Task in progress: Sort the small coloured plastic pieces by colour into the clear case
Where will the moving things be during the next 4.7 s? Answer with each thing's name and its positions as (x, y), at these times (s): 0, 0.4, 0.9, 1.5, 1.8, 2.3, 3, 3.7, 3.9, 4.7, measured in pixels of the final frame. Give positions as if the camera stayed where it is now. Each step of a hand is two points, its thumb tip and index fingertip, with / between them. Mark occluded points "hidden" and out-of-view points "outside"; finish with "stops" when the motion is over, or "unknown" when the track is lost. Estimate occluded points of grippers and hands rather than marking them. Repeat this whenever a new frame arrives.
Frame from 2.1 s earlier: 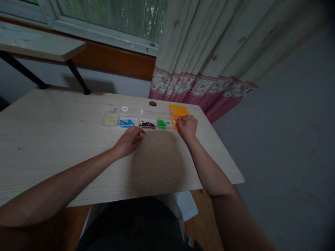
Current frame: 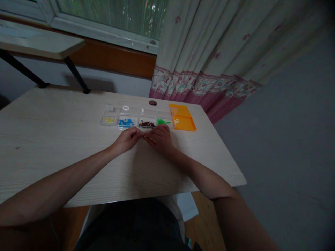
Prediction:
left hand: (142, 133)/(139, 139) (143, 134)/(139, 141) (143, 134)/(145, 138) (142, 135)/(144, 137) (141, 135)/(145, 137) (141, 136)/(145, 138) (142, 136)/(145, 138) (143, 141)/(149, 135) (144, 144)/(151, 138) (141, 133)/(141, 132)
right hand: (144, 138)/(144, 137) (145, 138)/(144, 137) (151, 133)/(149, 133) (182, 118)/(181, 118) (177, 119)/(176, 119) (172, 120)/(174, 120) (178, 118)/(178, 119) (182, 118)/(182, 119) (176, 118)/(175, 119) (146, 138)/(143, 134)

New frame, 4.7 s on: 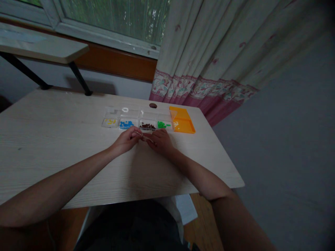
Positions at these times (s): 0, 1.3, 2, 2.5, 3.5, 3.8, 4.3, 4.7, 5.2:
left hand: (142, 135)/(141, 134) (143, 137)/(147, 130) (141, 137)/(146, 131) (143, 142)/(149, 133) (146, 139)/(146, 139) (146, 140)/(145, 136) (145, 137)/(143, 139) (144, 133)/(142, 136) (144, 133)/(141, 138)
right hand: (147, 140)/(143, 136) (150, 135)/(149, 134) (180, 124)/(180, 125) (174, 123)/(175, 126) (157, 130)/(158, 132) (157, 130)/(158, 132) (156, 131)/(157, 133) (148, 138)/(146, 134) (147, 137)/(145, 135)

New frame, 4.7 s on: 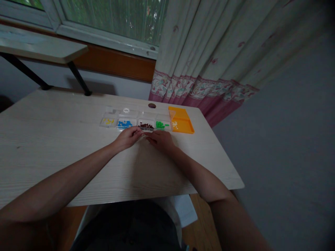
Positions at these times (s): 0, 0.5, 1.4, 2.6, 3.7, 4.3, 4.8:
right hand: (146, 138)/(144, 134) (145, 137)/(144, 135) (179, 122)/(178, 124) (156, 132)/(154, 131) (144, 139)/(142, 136) (144, 140)/(141, 137) (177, 121)/(176, 122)

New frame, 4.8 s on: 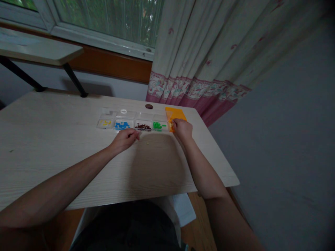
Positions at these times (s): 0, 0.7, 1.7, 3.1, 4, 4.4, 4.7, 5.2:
left hand: (140, 132)/(138, 140) (140, 135)/(140, 139) (145, 146)/(143, 145) (142, 145)/(142, 144) (140, 134)/(136, 138) stops
right hand: (174, 122)/(173, 123) (176, 122)/(175, 123) (169, 122)/(169, 121) (151, 134)/(149, 132) (143, 141)/(142, 136) (140, 138)/(139, 135) (141, 138)/(139, 134) (143, 138)/(141, 134)

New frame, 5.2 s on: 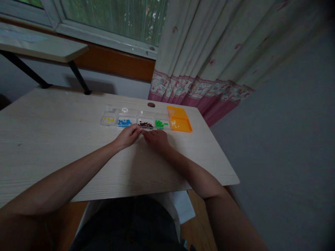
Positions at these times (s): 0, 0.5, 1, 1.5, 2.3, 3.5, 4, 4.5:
left hand: (142, 129)/(139, 134) (144, 148)/(143, 147) (142, 128)/(139, 131) (143, 132)/(143, 128) (143, 131)/(145, 129) (141, 135)/(146, 131) (141, 135)/(146, 134) (141, 135)/(145, 135)
right hand: (145, 135)/(142, 132) (149, 132)/(147, 129) (145, 136)/(143, 129) (143, 137)/(142, 134) (147, 135)/(146, 132) (189, 114)/(190, 115) (182, 115)/(186, 118) (185, 115)/(189, 115)

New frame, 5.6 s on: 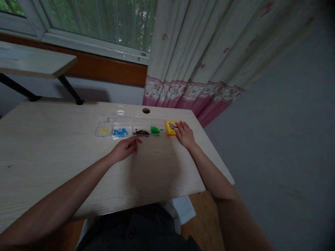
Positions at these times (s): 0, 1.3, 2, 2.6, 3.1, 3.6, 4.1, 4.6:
left hand: (137, 144)/(141, 143) (129, 132)/(125, 112) (131, 148)/(127, 132) stops
right hand: (176, 130)/(176, 124) (160, 128)/(161, 117) (156, 145)/(158, 133) (155, 145)/(157, 133) (152, 144)/(155, 129) (141, 127)/(141, 115) (138, 145)/(140, 132) (134, 146)/(140, 132)

